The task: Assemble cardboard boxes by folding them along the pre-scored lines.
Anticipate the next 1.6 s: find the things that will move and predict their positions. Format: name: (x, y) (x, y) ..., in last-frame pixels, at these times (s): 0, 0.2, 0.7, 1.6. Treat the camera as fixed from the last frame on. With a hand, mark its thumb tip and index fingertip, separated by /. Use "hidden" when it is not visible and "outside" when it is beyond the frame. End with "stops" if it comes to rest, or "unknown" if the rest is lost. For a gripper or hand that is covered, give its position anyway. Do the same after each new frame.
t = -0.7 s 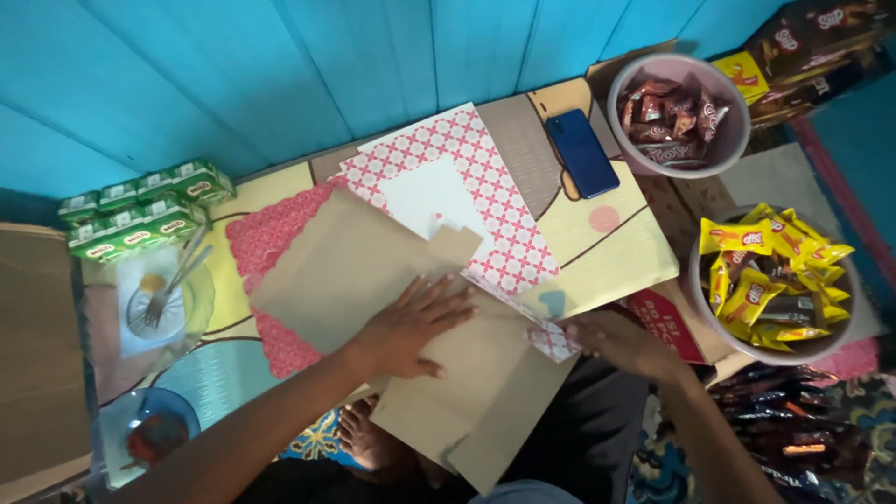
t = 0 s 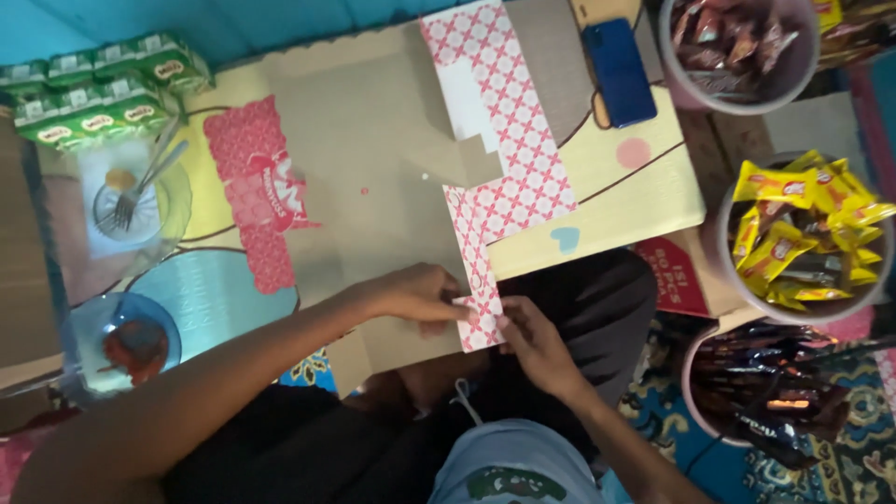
left hand: (474, 315)/(451, 322) (467, 321)/(460, 330) (470, 317)/(449, 320) (478, 309)/(465, 305)
right hand: (499, 319)/(492, 308) (506, 300)/(498, 329) (487, 290)/(499, 330) (501, 284)/(504, 324)

